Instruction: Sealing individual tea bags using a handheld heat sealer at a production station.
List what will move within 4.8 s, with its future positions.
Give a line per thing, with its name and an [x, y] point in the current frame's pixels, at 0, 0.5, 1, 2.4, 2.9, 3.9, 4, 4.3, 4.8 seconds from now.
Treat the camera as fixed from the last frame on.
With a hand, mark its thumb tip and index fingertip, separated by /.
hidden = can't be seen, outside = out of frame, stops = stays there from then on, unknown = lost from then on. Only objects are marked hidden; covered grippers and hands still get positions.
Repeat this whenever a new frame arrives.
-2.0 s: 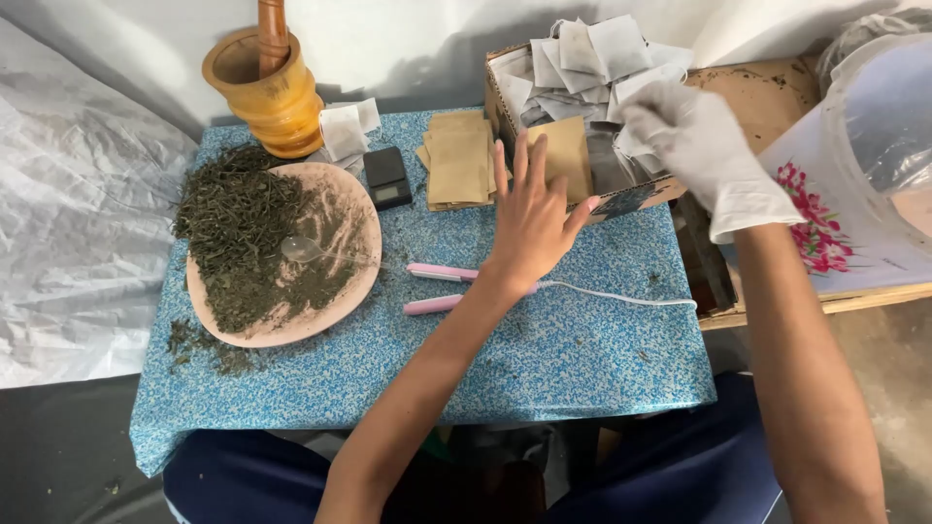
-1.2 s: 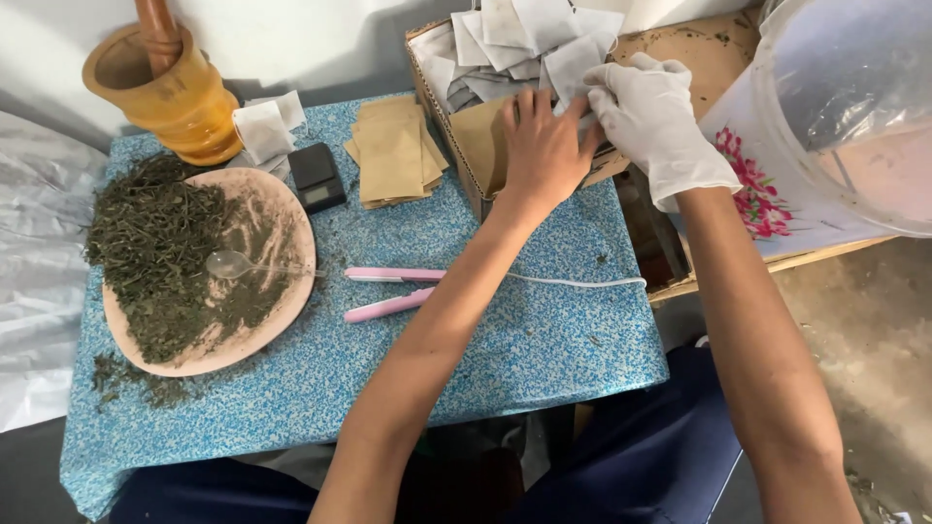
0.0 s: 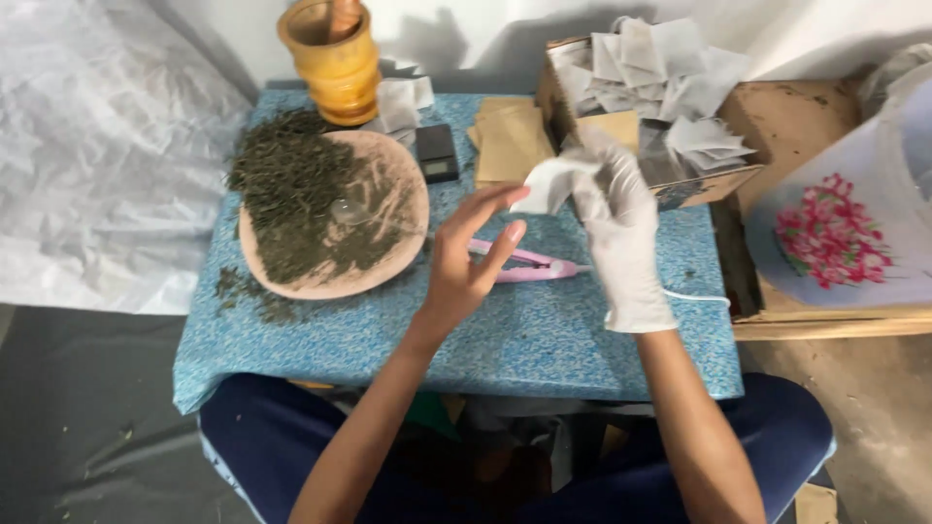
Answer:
white tea bag with string: [550, 185] [511, 236] [501, 224] [497, 244] [493, 234] [505, 225] stops
left hand: [523, 226]/[529, 184] [506, 229]/[502, 221] [481, 224]/[481, 226] [480, 228]/[487, 233] [470, 223]/[479, 217] [450, 211]/[459, 218] [452, 212]/[459, 217] [448, 214]/[455, 223] [456, 215]/[464, 220]
right hand: [572, 174]/[572, 151] [536, 211]/[527, 197] [556, 210]/[553, 205] [509, 222]/[510, 224] [510, 217]/[509, 218] [519, 217]/[517, 224] stops

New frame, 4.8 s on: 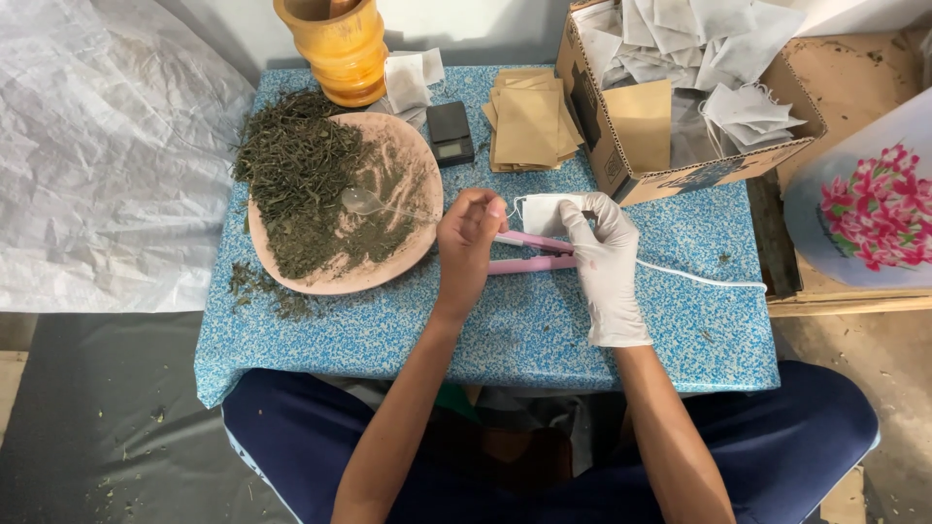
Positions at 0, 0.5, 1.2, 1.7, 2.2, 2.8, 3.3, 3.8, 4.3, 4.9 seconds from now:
left hand: [498, 202]/[505, 207] [501, 201]/[508, 212] [485, 202]/[490, 211] [494, 204]/[500, 219] [495, 203]/[496, 223] [478, 213]/[480, 227] [475, 214]/[479, 228] [490, 209]/[492, 210] [509, 208]/[505, 188] [542, 223]/[537, 202]

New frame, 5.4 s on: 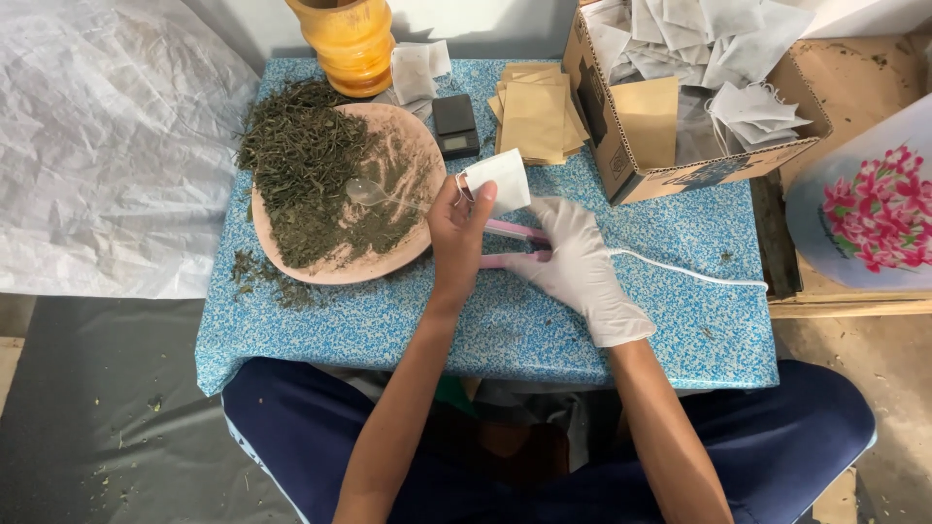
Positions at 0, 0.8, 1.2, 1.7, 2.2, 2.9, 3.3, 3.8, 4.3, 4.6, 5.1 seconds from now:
white tea bag with string: [498, 180] [475, 175] [479, 173] [518, 198] [522, 200] [532, 196] [531, 200] [531, 201] [530, 202] [530, 203] [509, 214]
pink handheld heat sealer: [527, 246] [535, 213] [566, 200] [559, 205] [554, 198] [556, 202] stops
left hand: [494, 184]/[495, 188] [468, 182]/[471, 174] [473, 183]/[480, 179] [507, 193]/[517, 203] [507, 195]/[516, 207] [517, 199]/[524, 200] [519, 199]/[522, 202] [519, 199]/[521, 204] [519, 199]/[520, 204] [519, 200]/[521, 205] [535, 211]/[529, 189]
right hand: [494, 258]/[510, 193] [516, 237]/[545, 189] [543, 208]/[577, 178] [535, 224]/[557, 200] [532, 213]/[557, 196] [530, 220]/[556, 201] [532, 219]/[557, 202] [530, 218]/[558, 202] [535, 212]/[556, 195] [532, 214]/[554, 201] [539, 214]/[555, 206]

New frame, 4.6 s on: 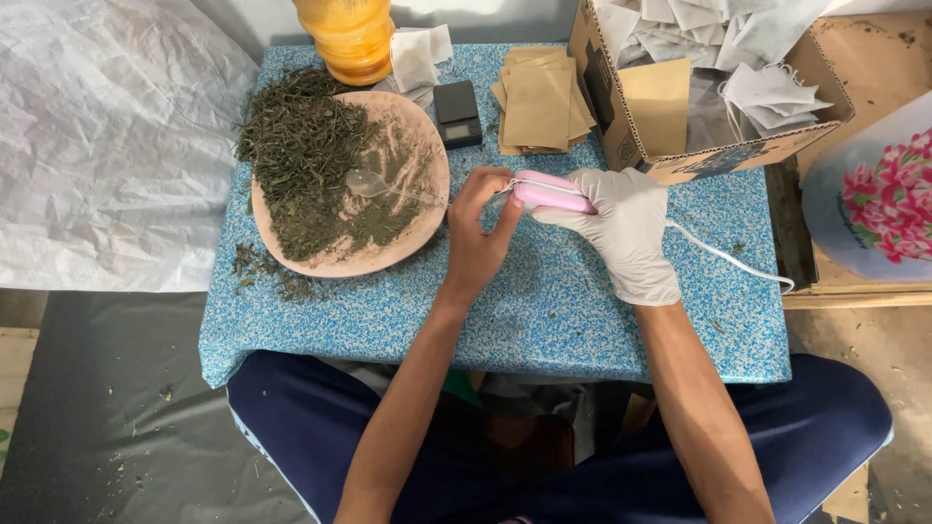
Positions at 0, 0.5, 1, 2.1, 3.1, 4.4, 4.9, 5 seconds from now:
white tea bag with string: [533, 194] [511, 205] [504, 205] [527, 214] [538, 209] [528, 203] stops
pink handheld heat sealer: [561, 194] [558, 198] [545, 198] [561, 199] [567, 198] [577, 197] stops
left hand: [521, 191]/[524, 195] [538, 202]/[532, 179] [527, 197]/[525, 182] [542, 210]/[530, 210] [535, 201]/[534, 211] [524, 195]/[521, 204] stops
right hand: [535, 205]/[558, 191] [543, 205]/[560, 196] [526, 207]/[558, 201] [588, 180]/[586, 200] [595, 178]/[591, 192] [610, 175]/[596, 190] stops

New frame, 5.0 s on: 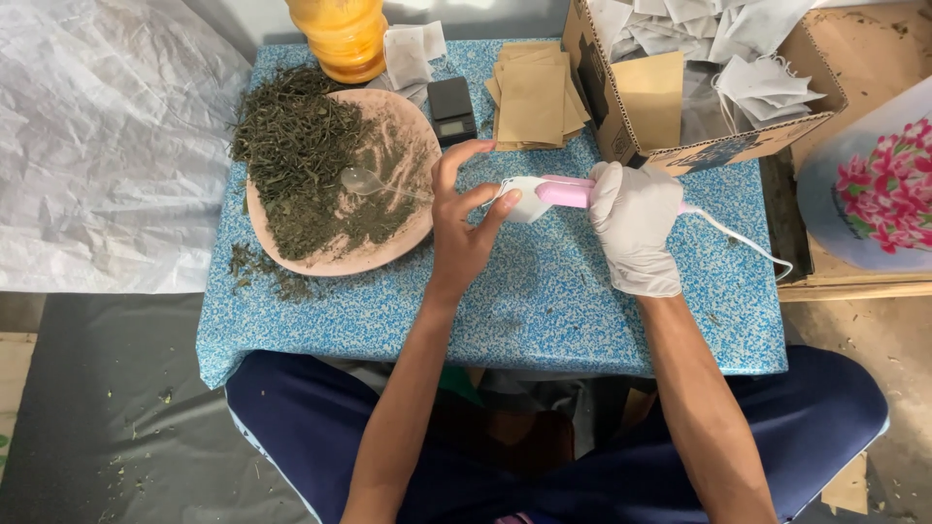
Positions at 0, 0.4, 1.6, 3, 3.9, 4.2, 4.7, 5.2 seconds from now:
white tea bag with string: [524, 198] [523, 198] [520, 198] [504, 180] [502, 178] [503, 178] [502, 181] [522, 193]
left hand: [516, 190]/[515, 201] [518, 189]/[515, 198] [512, 188]/[512, 193] [492, 180]/[500, 182] [491, 179]/[499, 184] [491, 179]/[499, 184] [492, 180]/[500, 187] [518, 192]/[524, 194]

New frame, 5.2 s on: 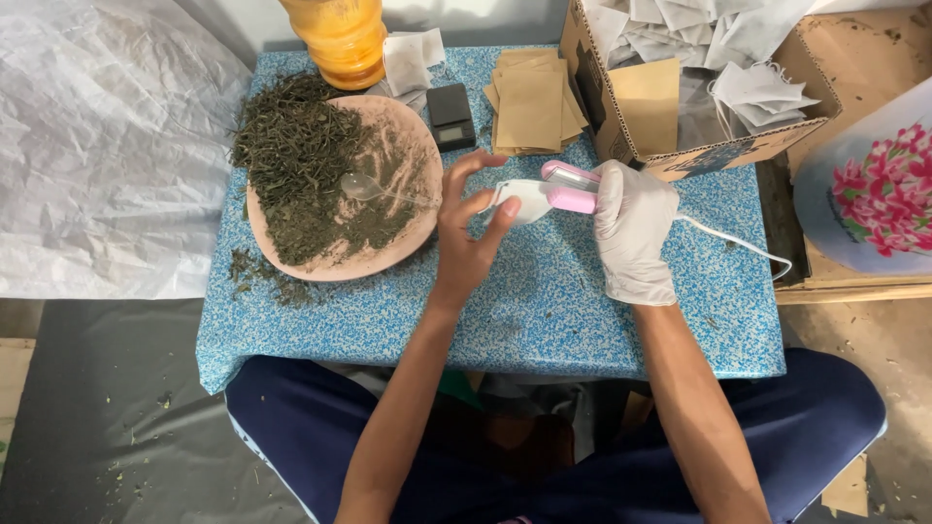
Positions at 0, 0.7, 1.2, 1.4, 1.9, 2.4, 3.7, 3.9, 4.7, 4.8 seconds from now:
white tea bag with string: [521, 199] [538, 204] [537, 212] [541, 220] [538, 221] [537, 219] [526, 208] [524, 208] [518, 206] [516, 205]
pink handheld heat sealer: [582, 191] [564, 204] [562, 204] [563, 206] [563, 205] [564, 203] [573, 200] stops
left hand: [517, 199]/[523, 200] [535, 210]/[535, 216] [536, 211]/[535, 216] [535, 212]/[535, 217] [531, 207]/[530, 217] [530, 209]/[527, 217] [519, 201]/[516, 209] [518, 198]/[517, 208] [507, 194]/[508, 203] [507, 193]/[508, 201]
right hand: [612, 171]/[595, 187] [592, 183]/[578, 198] [578, 189]/[585, 198] [574, 189]/[591, 196] [576, 193]/[586, 202] [576, 189]/[591, 201] [587, 184]/[599, 195] stops

